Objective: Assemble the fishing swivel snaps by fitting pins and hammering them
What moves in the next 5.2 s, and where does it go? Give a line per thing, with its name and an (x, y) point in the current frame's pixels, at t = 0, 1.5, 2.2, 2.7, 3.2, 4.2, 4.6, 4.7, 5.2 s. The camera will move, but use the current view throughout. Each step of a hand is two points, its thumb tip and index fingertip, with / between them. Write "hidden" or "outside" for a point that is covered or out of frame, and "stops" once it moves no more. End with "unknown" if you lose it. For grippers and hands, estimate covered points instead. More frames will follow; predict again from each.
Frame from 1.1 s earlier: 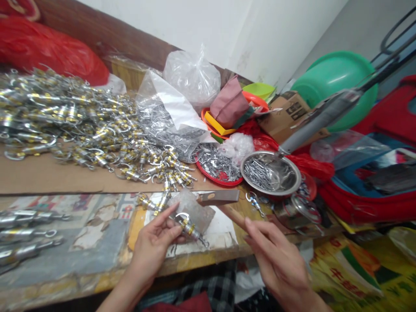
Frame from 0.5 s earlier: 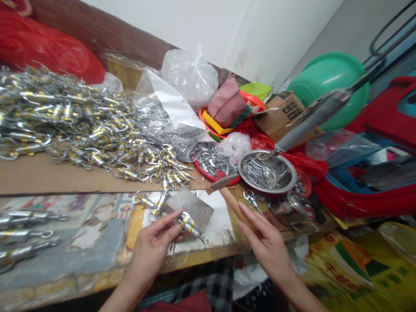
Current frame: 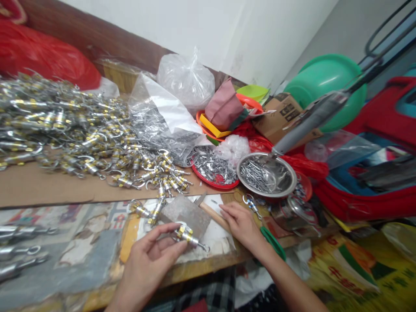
wooden-handled hammer: (229, 227) (229, 231) (229, 231) (228, 231) (234, 221) (233, 228) (235, 233) stops
silver swivel hook with yellow band: (188, 236) (186, 237) (182, 234) (186, 239) (187, 239) (185, 237) (184, 237) (182, 234) (188, 248)
left hand: (186, 239)/(181, 227) (184, 236)/(174, 231) (183, 238)/(174, 232) (184, 236)/(173, 231) (182, 235)/(168, 219) (181, 237)/(181, 232) (178, 233)/(180, 229) (176, 232)/(177, 228) (173, 265)/(184, 258)
right hand: (223, 211)/(216, 207) (203, 229)/(194, 229) (194, 239)/(179, 236) (226, 226)/(222, 221) (236, 234)/(228, 211) (231, 228)/(227, 215) (217, 183)/(213, 178) (212, 177)/(209, 174) (213, 172)/(210, 171)

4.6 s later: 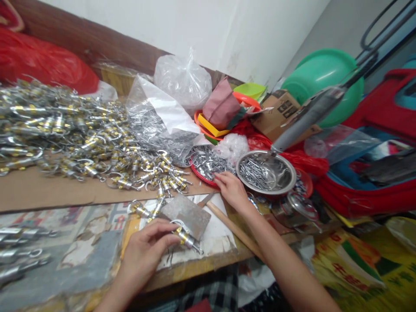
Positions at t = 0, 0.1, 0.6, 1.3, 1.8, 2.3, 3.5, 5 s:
silver swivel hook with yellow band: (184, 236) (182, 234) (187, 248) (182, 228) (182, 235) stops
left hand: (179, 232)/(180, 228) (177, 231)/(178, 227) (173, 263)/(183, 257) (184, 231)/(184, 221) (177, 237)/(178, 237) (180, 238)/(182, 246) (186, 236)/(169, 204) (186, 235)/(169, 205)
right hand: (217, 182)/(213, 177) (212, 177)/(209, 174) (213, 171)/(210, 170) (183, 228)/(185, 221) (198, 247)/(184, 244) (197, 244)/(182, 241) (218, 177)/(214, 177) (228, 225)/(226, 214)

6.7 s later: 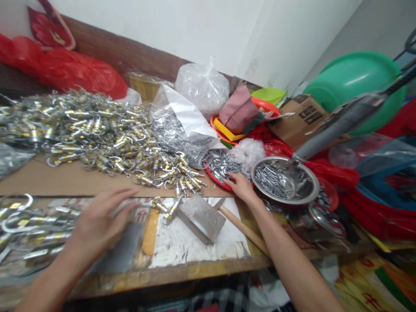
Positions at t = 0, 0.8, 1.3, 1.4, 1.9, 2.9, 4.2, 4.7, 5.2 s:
silver swivel hook with yellow band: (161, 206) (192, 221) (195, 220) (195, 221) (198, 227) (200, 233) (204, 239) stops
left hand: (146, 208)/(150, 195) (180, 221)/(185, 205) (193, 225)/(195, 199) (195, 227)/(197, 213) (195, 230)/(199, 229) (196, 232)/(195, 240) (203, 233)/(189, 203) (201, 232)/(185, 201) (201, 233)/(185, 202)
right hand: (226, 180)/(226, 175) (222, 181)/(221, 177) (201, 220)/(204, 207) (200, 221)/(205, 206) (208, 228)/(210, 215) (212, 252)/(196, 251) (233, 184)/(229, 169) (222, 204)/(217, 200) (205, 228)/(201, 233)

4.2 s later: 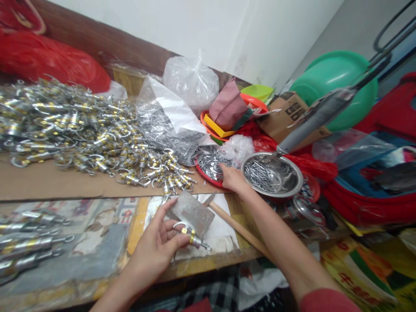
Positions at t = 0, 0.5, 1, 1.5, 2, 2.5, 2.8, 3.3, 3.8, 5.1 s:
wooden-handled hammer: (238, 228) (238, 228) (238, 228) (238, 228) (238, 219) (230, 239) (235, 226) stops
silver swivel hook with yellow band: (191, 237) (190, 235) (190, 235) (190, 235) (190, 235) (191, 237) (191, 236) (190, 233) (192, 226) (188, 231)
left hand: (190, 231)/(176, 202) (188, 230)/(172, 200) (188, 230)/(173, 200) (189, 230)/(173, 200) (190, 231)/(172, 200) (190, 230)/(170, 200) (188, 231)/(188, 230) (186, 228)/(191, 228) (186, 229)/(186, 209) (183, 227)/(187, 232)
right hand: (223, 180)/(218, 165) (210, 200)/(205, 196) (193, 225)/(188, 231) (212, 208)/(207, 203) (237, 231)/(231, 209) (234, 244)/(222, 222) (224, 220)/(219, 211) (215, 173)/(211, 172) (200, 212)/(195, 212) (202, 248)/(187, 243)

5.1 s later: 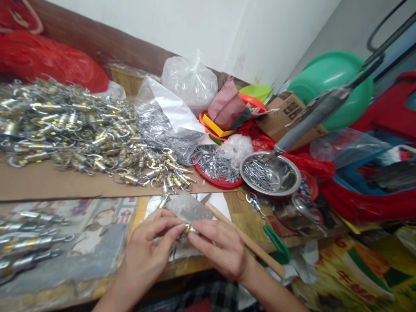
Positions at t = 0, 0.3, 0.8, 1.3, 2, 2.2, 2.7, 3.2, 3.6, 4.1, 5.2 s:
wooden-handled hammer: (235, 229) (235, 229) (235, 229) (235, 229) (235, 229) (235, 229) (235, 224) (228, 229) (241, 229) (243, 232) (243, 232)
left hand: (183, 226)/(187, 231) (188, 232)/(187, 220) (190, 227)/(176, 203) (189, 228)/(173, 202) (188, 229)/(173, 202) (188, 229)/(174, 202) (189, 229)/(173, 202) (190, 229)/(172, 202) (189, 230)/(184, 220) (188, 231)/(192, 231) (187, 231)/(190, 236)
right hand: (202, 246)/(187, 241) (199, 242)/(189, 237) (221, 177)/(216, 167) (212, 198)/(207, 200) (189, 225)/(183, 227) (182, 222)/(177, 220) (231, 226)/(228, 219) (245, 250)/(229, 231) (242, 233)/(236, 221) (217, 172)/(218, 169) (204, 244)/(191, 236)

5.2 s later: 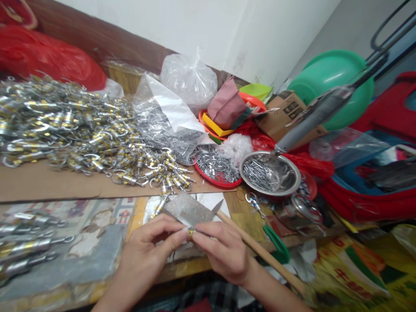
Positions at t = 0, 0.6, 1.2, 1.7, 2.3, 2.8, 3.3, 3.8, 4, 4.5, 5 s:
wooden-handled hammer: (244, 235) (244, 235) (244, 235) (244, 235) (244, 235) (243, 232) (239, 227) (242, 222) (244, 225) (242, 228) (242, 228)
silver swivel hook with yellow band: (190, 233) (188, 232) (190, 234) (190, 232) (188, 231) (191, 233) (191, 234) (162, 226) hidden hidden hidden
silver swivel hook with yellow band: (128, 179) (128, 179) (128, 179) (128, 179) (128, 179) (128, 179) (128, 179) (128, 179) (128, 179) (125, 181) (135, 190)
left hand: (187, 232)/(190, 237) (192, 240)/(186, 215) (192, 232)/(175, 205) (191, 233)/(177, 205) (191, 234)/(177, 205) (191, 233)/(176, 206) (191, 233)/(176, 204) (154, 232)/(141, 203) unknown
right hand: (204, 245)/(191, 238) (198, 238)/(191, 232) (222, 176)/(218, 169) (202, 223)/(193, 232) (199, 236)/(189, 237) (229, 227)/(225, 213) (242, 236)/(230, 217) (238, 225)/(233, 206) (238, 223)/(235, 213) (211, 158)/(211, 155) (215, 168)/(214, 169)

